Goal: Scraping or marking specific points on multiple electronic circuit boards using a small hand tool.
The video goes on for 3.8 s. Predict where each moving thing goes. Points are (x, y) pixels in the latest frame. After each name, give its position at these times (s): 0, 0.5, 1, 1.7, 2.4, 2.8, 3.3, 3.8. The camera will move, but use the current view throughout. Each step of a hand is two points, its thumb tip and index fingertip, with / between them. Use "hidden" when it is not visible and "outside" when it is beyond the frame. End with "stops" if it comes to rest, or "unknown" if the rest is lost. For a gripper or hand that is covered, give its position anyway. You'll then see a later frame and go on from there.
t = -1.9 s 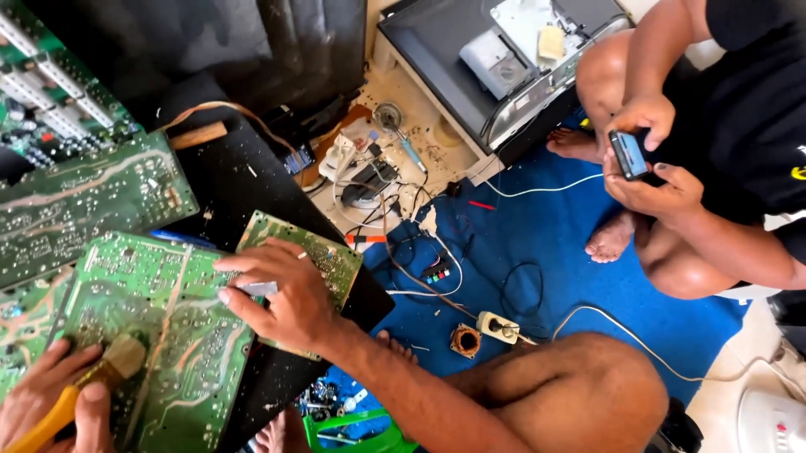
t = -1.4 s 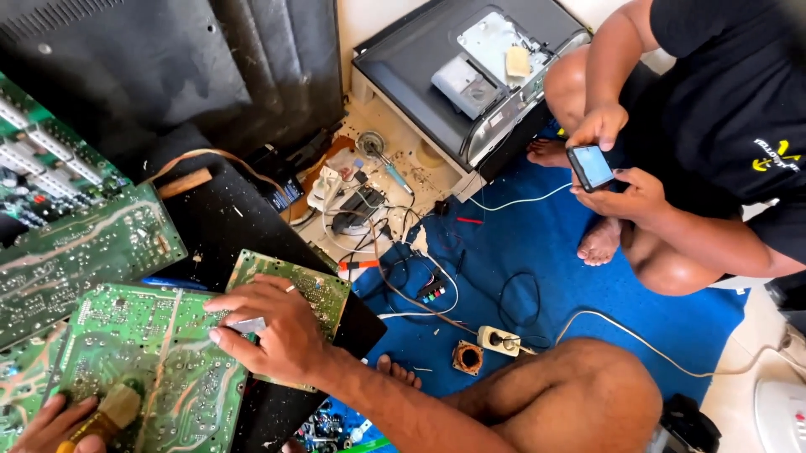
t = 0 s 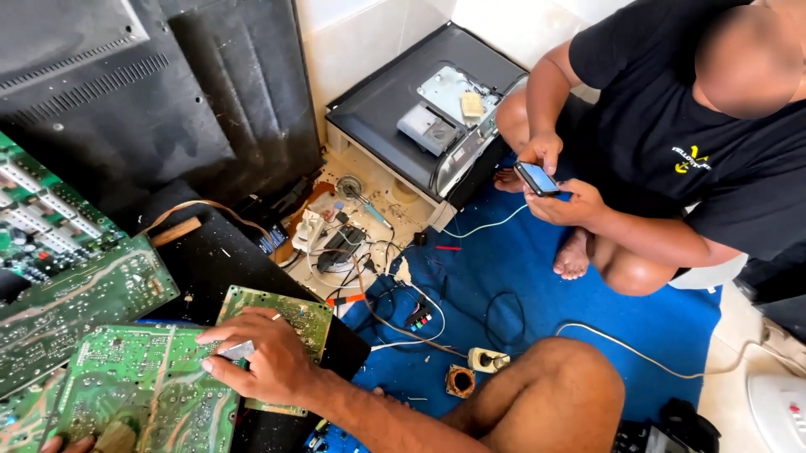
yellow brush with red tip: (111, 452) (121, 439) outside outside outside (116, 451) (127, 432) outside
small silver scraping blade: (236, 351) (241, 346) (234, 358) (239, 361) (246, 359) stops
right hand: (210, 362)/(210, 355) (214, 359)/(210, 344) (204, 372)/(202, 362) (200, 374)/(204, 371) (208, 372)/(207, 369) (212, 368)/(208, 361) (211, 371)/(207, 358) (208, 371)/(213, 374)

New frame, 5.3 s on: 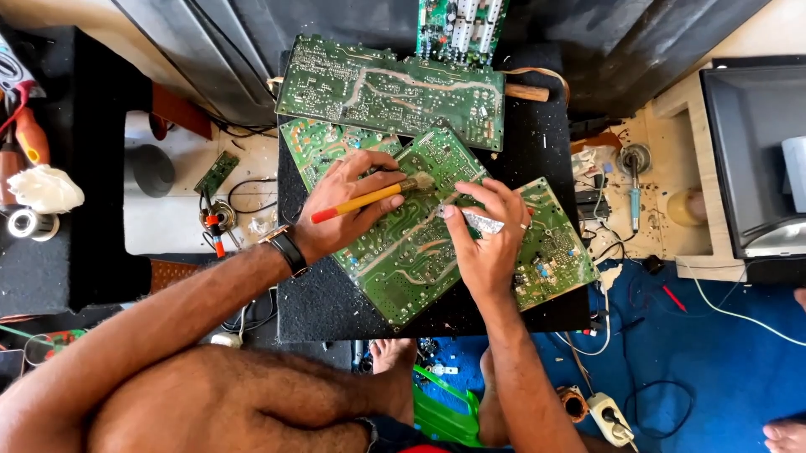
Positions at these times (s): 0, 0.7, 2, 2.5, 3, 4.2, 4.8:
right hand: (449, 206)/(455, 209) (447, 207)/(455, 204) (445, 207)/(455, 193) (445, 208)/(451, 204) (444, 206)/(448, 213) (452, 209)/(460, 191) (460, 213)/(467, 192)

